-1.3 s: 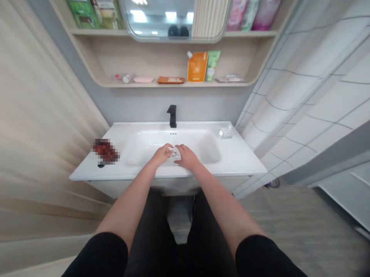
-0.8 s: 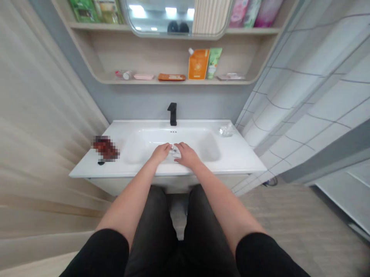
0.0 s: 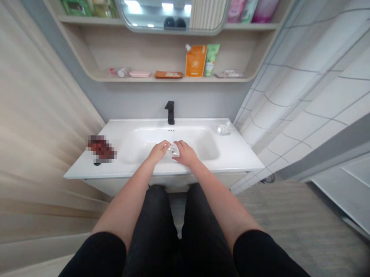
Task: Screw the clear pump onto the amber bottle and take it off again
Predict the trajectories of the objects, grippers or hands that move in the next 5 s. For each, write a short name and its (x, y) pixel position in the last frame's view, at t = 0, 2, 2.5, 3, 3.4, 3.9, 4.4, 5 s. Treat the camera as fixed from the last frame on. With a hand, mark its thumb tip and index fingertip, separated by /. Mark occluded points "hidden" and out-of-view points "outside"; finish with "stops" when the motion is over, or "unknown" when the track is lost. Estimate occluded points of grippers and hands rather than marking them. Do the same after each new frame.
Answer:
amber bottle: (102, 148) (102, 148) (112, 142) (121, 137) (163, 142) (162, 144) stops
white pump top with tube: (169, 148) hidden hidden (88, 158) stops

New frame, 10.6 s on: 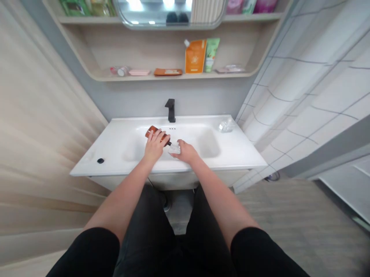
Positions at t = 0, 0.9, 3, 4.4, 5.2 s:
amber bottle: (158, 136) (164, 125) (109, 134) stops
small clear square bottle: (175, 148) (176, 145) (176, 147) (178, 175) (185, 197)
white pump top with tube: (91, 156) hidden hidden (141, 172) (179, 188)
left hand: (162, 143)/(170, 136) (168, 137)/(177, 133) (108, 136)/(93, 129) (147, 171)/(147, 171) (184, 195)/(186, 182)
right hand: (172, 155)/(176, 142) (172, 151)/(179, 138) (173, 153)/(179, 141) (173, 184)/(181, 165) (175, 211)/(185, 184)

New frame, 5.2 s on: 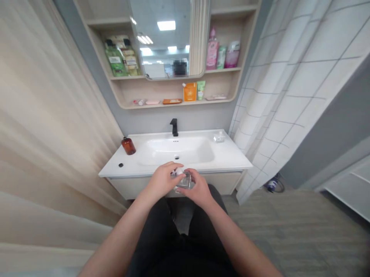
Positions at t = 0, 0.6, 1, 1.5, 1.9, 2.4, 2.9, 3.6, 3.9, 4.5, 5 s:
small clear square bottle: (184, 181) (184, 183) (186, 183) (185, 183) (185, 183) (185, 182) (185, 184) (183, 180) (183, 177) (225, 151) (225, 140)
left hand: (183, 175)/(184, 168) (183, 177)/(184, 167) (182, 178)/(180, 172) (182, 178)/(184, 168) (181, 179)/(184, 167) (175, 177)/(182, 165) (179, 180)/(179, 164) (180, 176)/(179, 162) (183, 172)/(181, 163) (160, 160)/(159, 160) (162, 162)/(159, 164)
right hand: (177, 189)/(184, 173) (177, 193)/(184, 173) (177, 192)/(185, 173) (178, 191)/(185, 174) (178, 190)/(186, 173) (178, 191)/(186, 173) (179, 191)/(186, 174) (177, 186)/(183, 171) (178, 183)/(183, 167) (216, 151)/(227, 148) (219, 140)/(232, 137)

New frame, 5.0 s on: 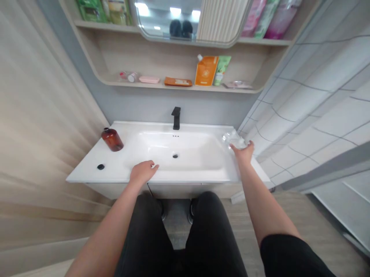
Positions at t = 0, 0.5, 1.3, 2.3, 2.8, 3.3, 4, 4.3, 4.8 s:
amber bottle: (112, 139) (112, 139) (186, 159) (188, 158) (189, 159) (190, 162) (189, 165) stops
black screw cap: (101, 167) (101, 167) (101, 167) (128, 159) (185, 150) (189, 151) (190, 154) (193, 156) (189, 154)
left hand: (157, 165)/(153, 167) (140, 153)/(136, 148) (189, 162)/(183, 148) (137, 159)/(133, 158) (189, 148)/(187, 146) (190, 153)/(193, 149) (190, 156)/(194, 147) (190, 156)/(193, 149) (194, 157)/(191, 148)
right hand: (233, 144)/(248, 141) (184, 165)/(183, 162) (182, 171)/(188, 151) (184, 170)/(187, 155) (185, 171)/(186, 156) (185, 171)/(187, 156) (184, 177)/(185, 162) stops

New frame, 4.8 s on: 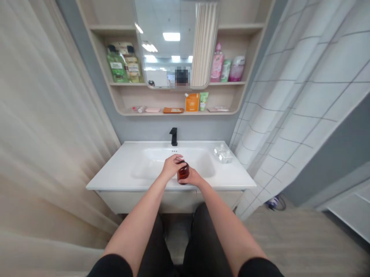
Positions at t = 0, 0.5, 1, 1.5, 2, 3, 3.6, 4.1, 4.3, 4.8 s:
amber bottle: (183, 172) (191, 164) (235, 162) stops
small clear square bottle: (225, 156) (225, 156) (225, 156) (225, 156) (210, 162) (177, 175) stops
black screw cap: (182, 162) (196, 154) (240, 155) stops
left hand: (186, 164)/(183, 158) (162, 173)/(160, 172) (164, 175)/(161, 178) (163, 175)/(160, 177) (162, 175)/(160, 177) (179, 177)/(175, 168) (177, 168)/(177, 168) (178, 172)/(175, 168) stops
right hand: (179, 182)/(180, 169) (186, 167)/(194, 160) (228, 165)/(239, 162) (224, 148)/(228, 145) unknown

